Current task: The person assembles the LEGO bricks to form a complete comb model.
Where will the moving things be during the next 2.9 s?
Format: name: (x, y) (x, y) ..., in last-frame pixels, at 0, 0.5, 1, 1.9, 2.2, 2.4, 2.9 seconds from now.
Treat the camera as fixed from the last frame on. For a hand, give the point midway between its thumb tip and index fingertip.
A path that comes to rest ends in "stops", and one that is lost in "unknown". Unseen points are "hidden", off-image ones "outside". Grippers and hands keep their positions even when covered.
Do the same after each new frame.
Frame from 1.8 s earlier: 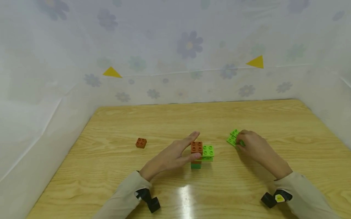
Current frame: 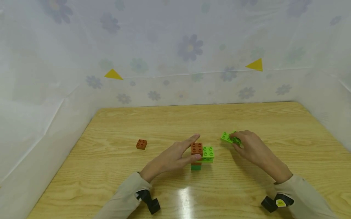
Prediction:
lime green 2x4 LEGO plate: (230, 139) (227, 136) (222, 136) (208, 148) stops
right hand: (233, 142) (230, 140) (225, 139) (212, 152) (210, 153) stops

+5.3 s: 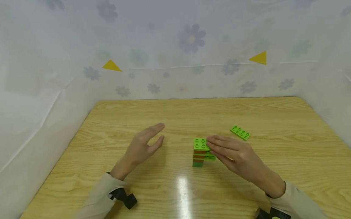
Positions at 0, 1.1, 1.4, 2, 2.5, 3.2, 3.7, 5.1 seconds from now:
brown 2x2 LEGO brick: hidden (144, 136) (146, 136) (157, 134) (163, 134) (178, 137) (186, 139) (199, 142)
left hand: (167, 132) (148, 137) (150, 137) (160, 134) (166, 134) (181, 137) (190, 139) (197, 145)

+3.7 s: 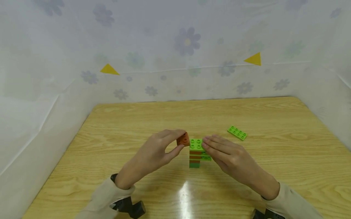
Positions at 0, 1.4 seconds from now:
brown 2x2 LEGO brick: (183, 140) (195, 143)
left hand: (187, 140) (194, 146)

